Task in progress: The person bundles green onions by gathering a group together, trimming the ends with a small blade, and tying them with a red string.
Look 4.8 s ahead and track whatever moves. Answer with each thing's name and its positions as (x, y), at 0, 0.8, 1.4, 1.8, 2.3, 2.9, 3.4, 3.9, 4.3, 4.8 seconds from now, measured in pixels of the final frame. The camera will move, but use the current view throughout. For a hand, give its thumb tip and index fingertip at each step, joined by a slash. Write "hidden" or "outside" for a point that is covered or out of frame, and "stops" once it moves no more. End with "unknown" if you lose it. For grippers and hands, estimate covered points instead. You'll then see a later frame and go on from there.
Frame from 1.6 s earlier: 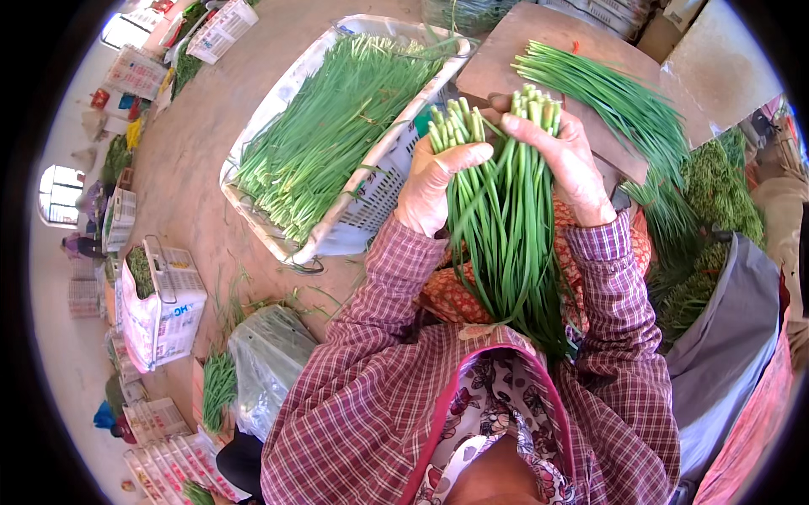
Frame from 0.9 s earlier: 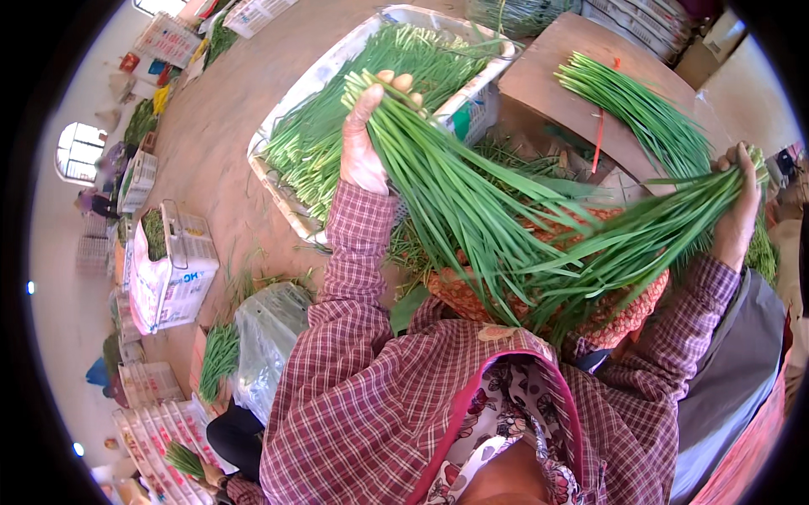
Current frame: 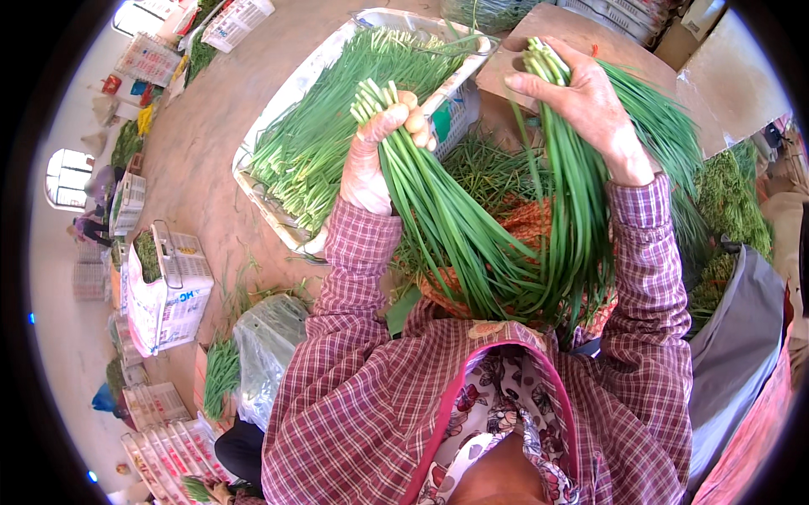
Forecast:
bunch of green onions: (461, 221) (500, 209) (382, 90) (361, 75) (378, 78) (398, 108) (385, 122) (416, 101) (424, 95) (438, 92)
left hand: (393, 115)/(407, 104) (460, 111)/(487, 82) (265, 3)/outside (237, 17)/(237, 3) outside (375, 19)/outside (365, 26)/(375, 8) outside outside outside
right hand: (508, 76)/(514, 59) (449, 101)/(423, 73) (521, 154)/(503, 127) (567, 152)/(566, 145) (475, 97)/(481, 102) (635, 23)/(641, 32) (641, 70)/(634, 51) (534, 179)/(540, 179) (475, 216)/(468, 200) (460, 171)/(475, 158)

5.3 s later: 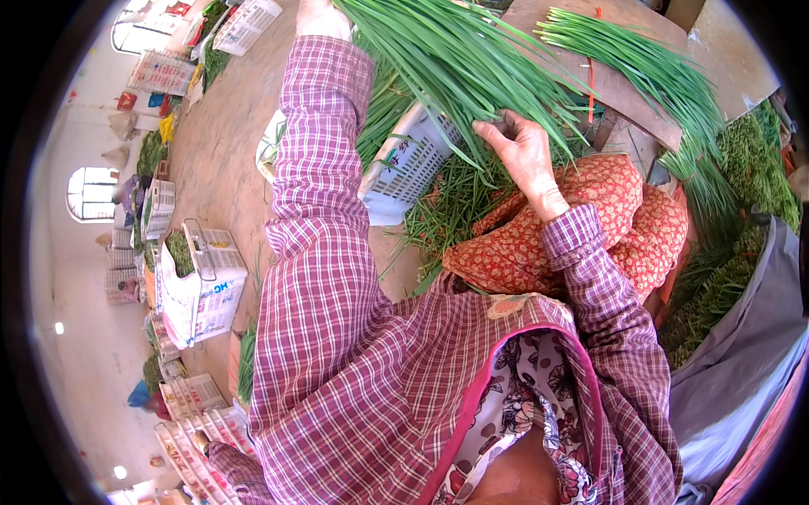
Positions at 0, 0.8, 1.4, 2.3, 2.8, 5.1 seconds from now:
bunch of green onions: (449, 61) (454, 52) (456, 49) (474, 44) (495, 51) (562, 171)
left hand: outside outside outside outside outside (623, 251)/(620, 250)
right hand: (475, 126)/(488, 132) (503, 127)/(497, 126) (499, 108)/(502, 108) (447, 197)/(435, 203) (467, 162)/(451, 164) (596, 220)/(597, 204)

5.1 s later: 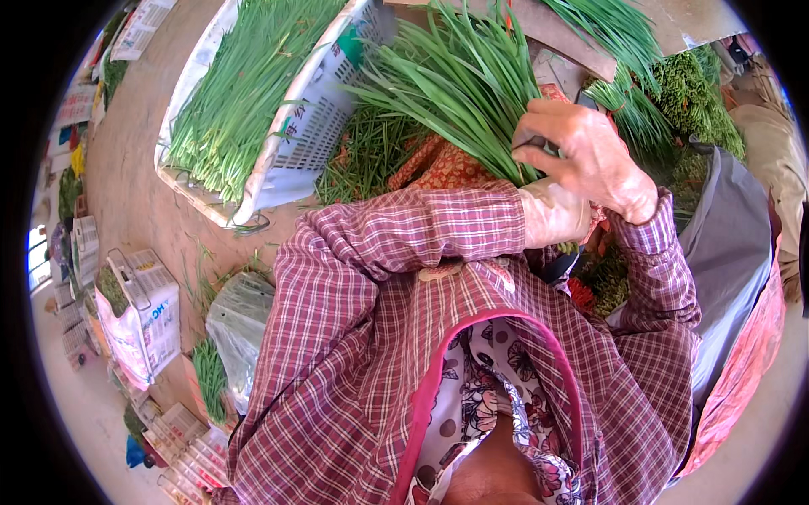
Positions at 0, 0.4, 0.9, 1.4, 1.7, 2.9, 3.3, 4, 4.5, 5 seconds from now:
bunch of green onions: (478, 107) (480, 108) (520, 63) (462, 60) (437, 69) (377, 70) (381, 70) (385, 29) (490, 11) (456, 48)
left hand: (558, 186)/(554, 184) (567, 203)/(563, 200) (596, 33)/outside outside (394, 139)/(461, 116) (380, 141)/(399, 89) (386, 138)/(385, 100) (407, 81)/(385, 43) (482, 143)/(442, 37) outside
right hand: (527, 157)/(527, 139) (550, 136)/(550, 120) (521, 87)/(571, 12) (480, 47)/(465, 22) (447, 51)/(427, 37) outside outside (380, 73)/(431, 12) (490, 8)/outside (501, 51)/(414, 60)

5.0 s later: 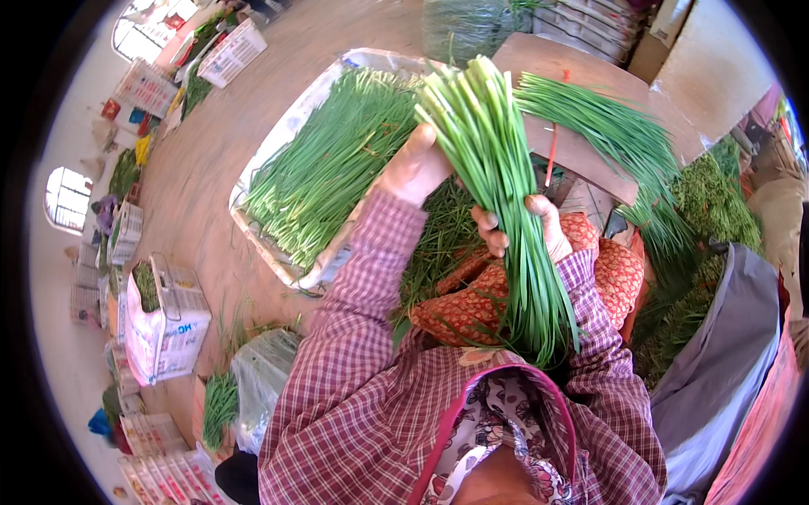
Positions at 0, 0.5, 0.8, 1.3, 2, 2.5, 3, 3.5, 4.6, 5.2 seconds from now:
bunch of green onions: (506, 189) (489, 249) (474, 236) (377, 125) (541, 23) (630, 118) (609, 129) (621, 131) stops
bunch of green onions: hidden hidden hidden hidden hidden hidden hidden hidden (356, 186) (338, 178)
left hand: (431, 133)/(478, 92) (457, 164)/(494, 116) (440, 110)/(454, 88) (251, 51)/(247, 37) outside (534, 31)/(531, 25) (594, 96)/(589, 84) (526, 113)/(515, 79) (332, 244)/(325, 235) (333, 244)/(325, 234)
right hand: (537, 194)/(475, 193) (494, 196)/(484, 184) (459, 153)/(440, 179) (556, 185)/(563, 172) (485, 38)/outside (611, 109)/(598, 64) (604, 112)/(605, 80) (605, 101)/(613, 74) (329, 216)/(322, 201) (314, 216)/(304, 191)

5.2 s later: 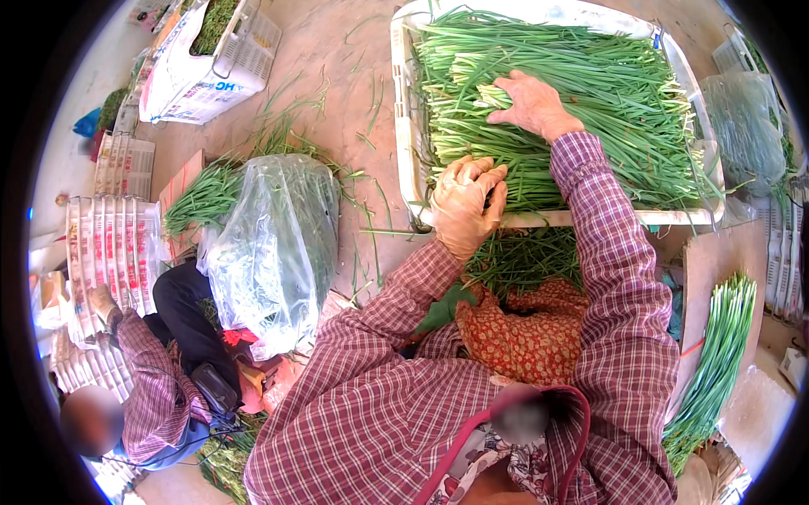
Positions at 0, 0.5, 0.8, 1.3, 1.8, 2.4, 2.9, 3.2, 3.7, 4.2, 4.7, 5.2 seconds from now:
bunch of green onions: (550, 114) (584, 117) (593, 128) (566, 118) (533, 139) (524, 116) (538, 163) (543, 172) (554, 159) stops
left hand: (500, 185)/(504, 169) (499, 179)/(496, 155) (461, 148)/(417, 107) (456, 115)/(446, 79) (434, 145)/(436, 128) (438, 153)/(436, 132) (491, 194)/(469, 136) (486, 173)/(481, 149) (527, 182)/(489, 103) (539, 178)/(521, 123) (546, 179)/(520, 113) (558, 176)/(537, 124)
right hand: (492, 119)/(501, 81) (556, 79)/(565, 59) (557, 92)/(558, 63) (520, 109)/(526, 76) (473, 140)/(467, 99) (473, 113)/(485, 83) (502, 167)/(504, 118) (503, 205)/(491, 131) (526, 175)/(529, 128) (543, 161)/(545, 122) (543, 163)/(547, 112) (536, 171)/(540, 121)

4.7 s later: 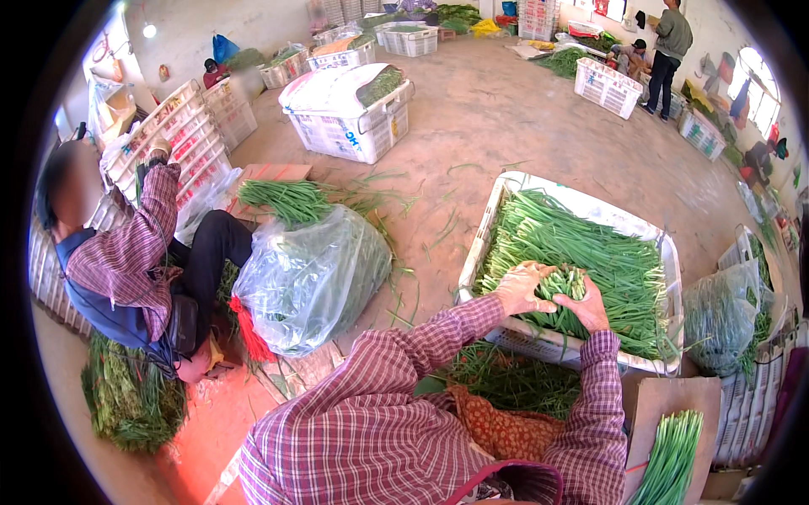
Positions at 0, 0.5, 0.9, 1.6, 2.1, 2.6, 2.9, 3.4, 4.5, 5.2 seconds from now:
bunch of green onions: (565, 300) (564, 300) (569, 302) (585, 302) (605, 304) (594, 299) (603, 298) (651, 339) (610, 363) (571, 360)
left hand: (551, 311)/(550, 266) (560, 311)/(557, 277) (551, 299)/(554, 286) (543, 299)/(545, 295) (562, 304)/(557, 245) (594, 321)/(595, 278) (566, 340)/(574, 288) (569, 331)/(577, 295) (571, 391)/(581, 375) (542, 381)/(552, 372)
right hand: (555, 297)/(566, 270) (550, 297)/(562, 270) (562, 287)/(571, 274) (584, 278)/(592, 271) (613, 278)/(621, 271) (583, 280)/(598, 262) (610, 276)/(623, 264) (760, 351)/(762, 327) (675, 357)/(681, 336) (674, 397)/(677, 386)

